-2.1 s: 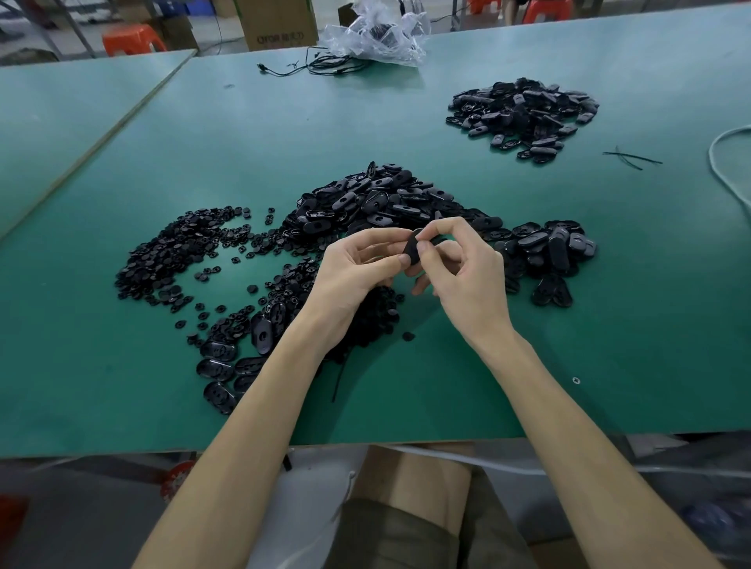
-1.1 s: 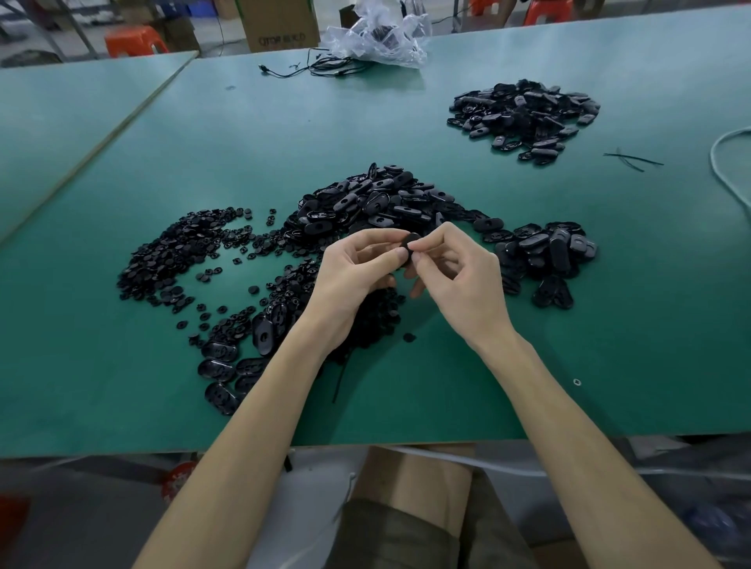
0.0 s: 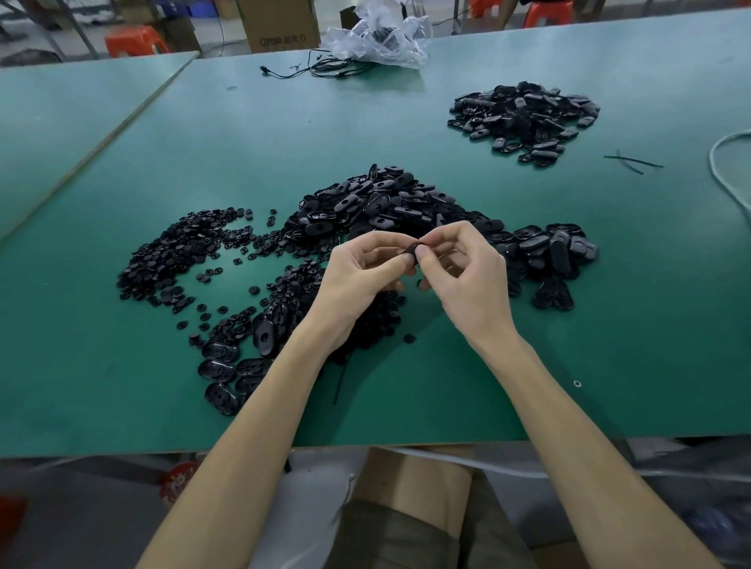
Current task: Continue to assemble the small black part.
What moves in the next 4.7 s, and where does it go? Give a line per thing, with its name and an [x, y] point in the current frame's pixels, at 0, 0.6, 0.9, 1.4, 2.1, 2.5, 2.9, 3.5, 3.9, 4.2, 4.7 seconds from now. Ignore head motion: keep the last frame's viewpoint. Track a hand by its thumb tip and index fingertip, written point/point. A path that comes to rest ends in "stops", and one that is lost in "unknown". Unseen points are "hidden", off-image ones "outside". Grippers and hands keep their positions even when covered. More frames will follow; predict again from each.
black oval plastic shell: hidden hidden hidden hidden [442, 250] [442, 250] [459, 251] [436, 252] [434, 254] [432, 250] [426, 258]
left hand: [408, 260]/[413, 247] [399, 266]/[408, 255] [396, 267]/[406, 255] [400, 257]/[404, 243] [381, 265]/[394, 249] [395, 268]/[400, 263] [394, 271]/[399, 267] [398, 263]/[398, 261] [409, 276]/[404, 275] [393, 267]/[395, 270] [401, 259]/[396, 253]
right hand: [421, 249]/[425, 246] [409, 257]/[417, 254] [408, 258]/[416, 256] [413, 256]/[405, 249] [487, 244]/[526, 207] [456, 253]/[457, 228] [458, 254]/[444, 240] [453, 244]/[442, 234] [453, 244]/[442, 237] [445, 241]/[437, 233] [438, 242]/[433, 236]

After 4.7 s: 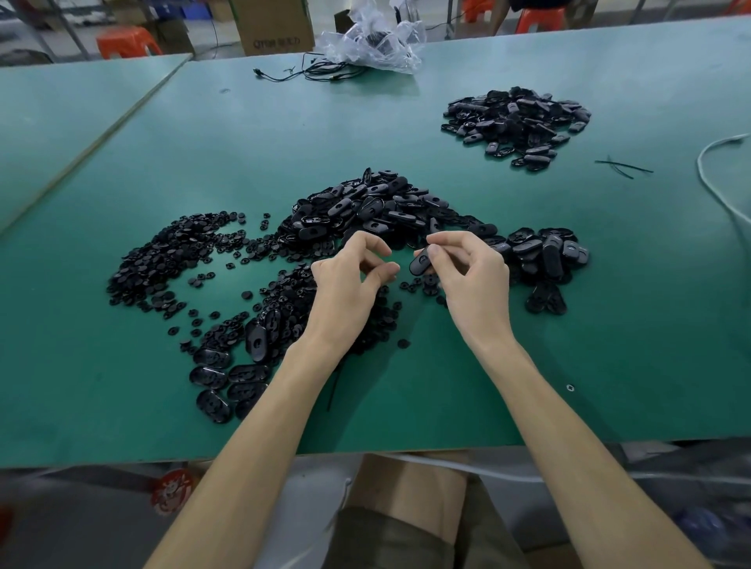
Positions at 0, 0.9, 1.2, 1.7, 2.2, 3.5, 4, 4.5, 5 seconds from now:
black oval plastic shell: [421, 263] [415, 263] [413, 263] [409, 260] [407, 260] [396, 250] [389, 243] [398, 252] [397, 255]
left hand: [396, 264]/[391, 257] [401, 267]/[398, 255] [402, 266]/[401, 258] [403, 269]/[399, 264] [395, 267]/[393, 265] [401, 258]/[390, 239] [386, 249]/[399, 232] [402, 260]/[402, 242] [396, 262]/[401, 247]
right hand: [433, 247]/[428, 241] [427, 251]/[424, 243] [426, 252]/[422, 244] [414, 260]/[410, 249] [417, 258]/[413, 247] [402, 268]/[408, 262] [408, 256]/[405, 257] [415, 252]/[412, 249] [413, 252]/[412, 251]

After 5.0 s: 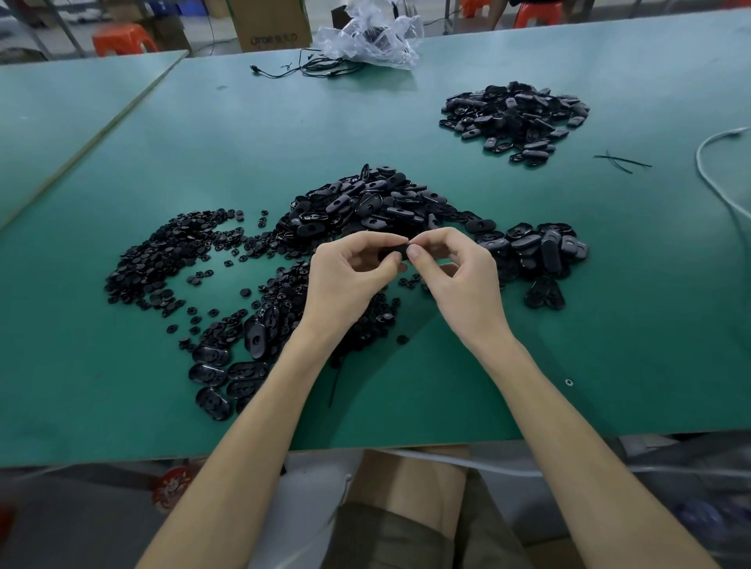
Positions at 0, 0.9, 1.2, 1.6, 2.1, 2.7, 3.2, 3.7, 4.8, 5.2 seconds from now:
black oval plastic shell: hidden hidden hidden [429, 274] [431, 272] [430, 271] [443, 265] [431, 248] [415, 246] [412, 243]
left hand: [395, 259]/[399, 243] [387, 255]/[392, 242] [387, 250]/[392, 233] [388, 268]/[401, 248] [403, 278]/[406, 270] [405, 278]/[401, 280] [386, 241]/[385, 254] [389, 255]/[396, 245] [390, 250]/[399, 240] [391, 248]/[388, 242]
right hand: [412, 249]/[410, 248] [407, 259]/[396, 252] [416, 250]/[402, 238] [477, 242]/[514, 215] [424, 260]/[430, 251] [417, 266]/[428, 255] [437, 266]/[434, 245] [439, 241]/[432, 239] [424, 255]/[418, 239] [418, 256]/[418, 238]

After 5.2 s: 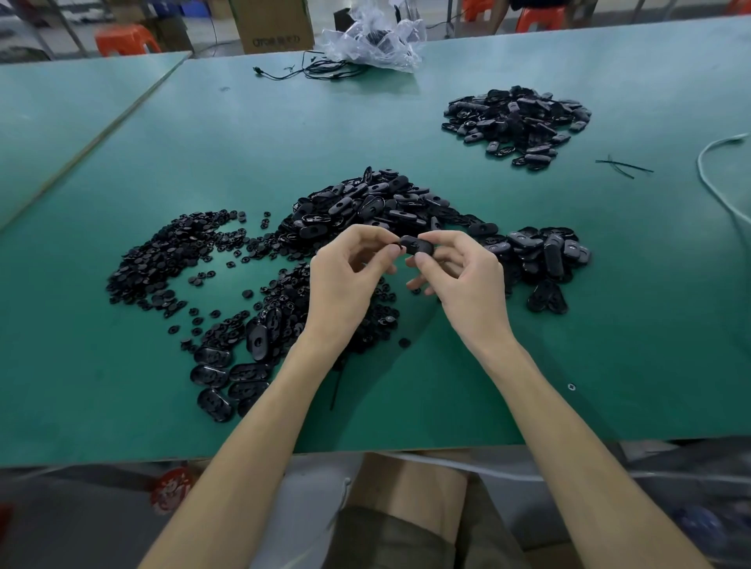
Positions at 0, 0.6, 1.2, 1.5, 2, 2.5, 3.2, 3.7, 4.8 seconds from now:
black oval plastic shell: [415, 245] [411, 247] [408, 250] [407, 252] [405, 252] [401, 248] [392, 240] [413, 255] [396, 264]
left hand: [395, 250]/[392, 244] [398, 255]/[399, 250] [397, 255]/[395, 254] [397, 257]/[393, 255] [396, 260]/[389, 256] [398, 254]/[393, 244] [389, 247]/[393, 235] [405, 263]/[408, 246] [397, 269]/[407, 254]
right hand: [421, 259]/[421, 240] [414, 262]/[412, 240] [413, 265]/[409, 243] [409, 267]/[406, 245] [410, 267]/[403, 244] [415, 259]/[408, 243] [424, 239]/[424, 244] [422, 247]/[421, 244] [408, 265]/[405, 257]

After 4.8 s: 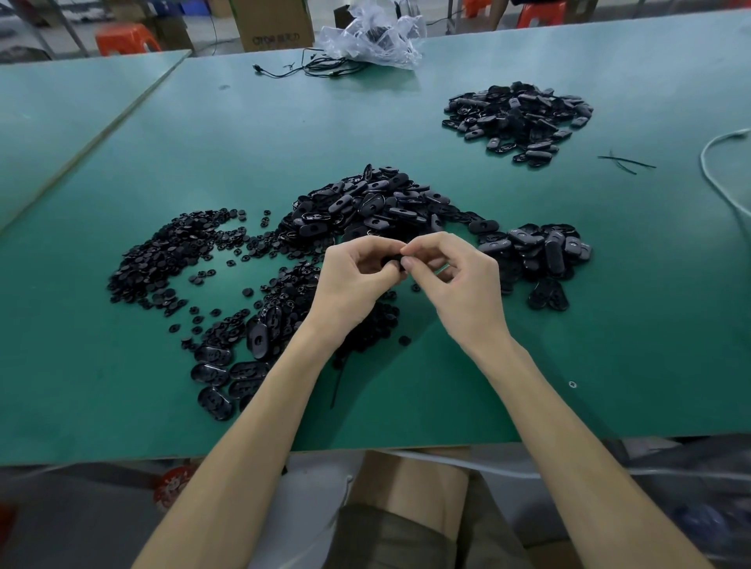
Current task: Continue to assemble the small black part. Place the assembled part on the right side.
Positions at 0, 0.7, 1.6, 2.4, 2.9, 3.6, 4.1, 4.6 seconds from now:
black oval plastic shell: [395, 262] [401, 257] [535, 209] [520, 208] stops
black oval plastic shell: hidden hidden [431, 254] [439, 260] [441, 257] [418, 261] [411, 261] [408, 259]
left hand: [396, 267]/[406, 252] [400, 261]/[403, 243] [401, 275]/[409, 263] [368, 263]/[378, 258] [390, 265]/[375, 273] [390, 258]/[386, 263] [393, 262]/[385, 261] [401, 262]/[396, 257]
right hand: [407, 262]/[404, 255] [416, 257]/[402, 250] [482, 242]/[507, 197] [432, 256]/[427, 256] [439, 259]/[437, 243] [430, 260]/[429, 239] [423, 260]/[421, 246] [422, 259]/[417, 240]

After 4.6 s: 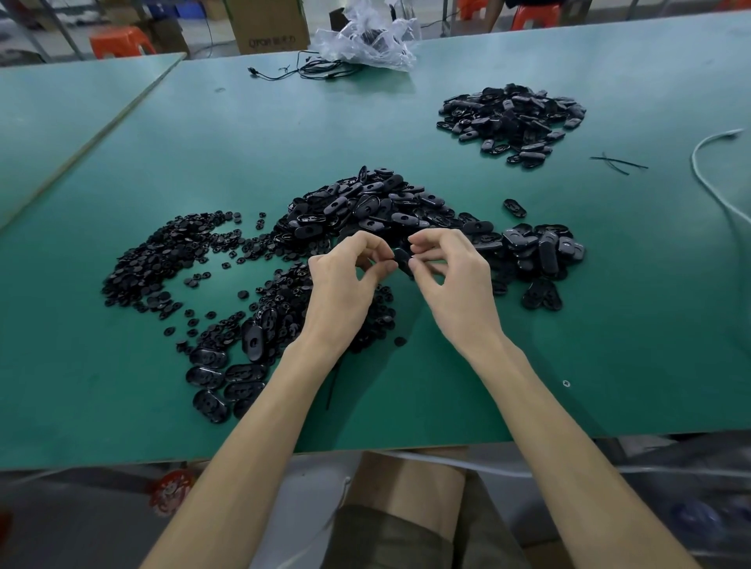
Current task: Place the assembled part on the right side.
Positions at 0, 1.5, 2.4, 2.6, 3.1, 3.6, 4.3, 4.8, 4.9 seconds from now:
left hand: [396, 263]/[391, 258] [399, 268]/[390, 262] [398, 261]/[389, 250] [395, 260]/[389, 249] [401, 264]/[395, 242] [400, 265]/[403, 246] [398, 264]/[399, 244] [399, 264]/[401, 248] [397, 265]/[401, 249]
right hand: [416, 261]/[411, 241] [412, 260]/[410, 241] [413, 263]/[409, 241] [413, 260]/[404, 252] [409, 250]/[405, 262] [406, 249]/[408, 254] stops

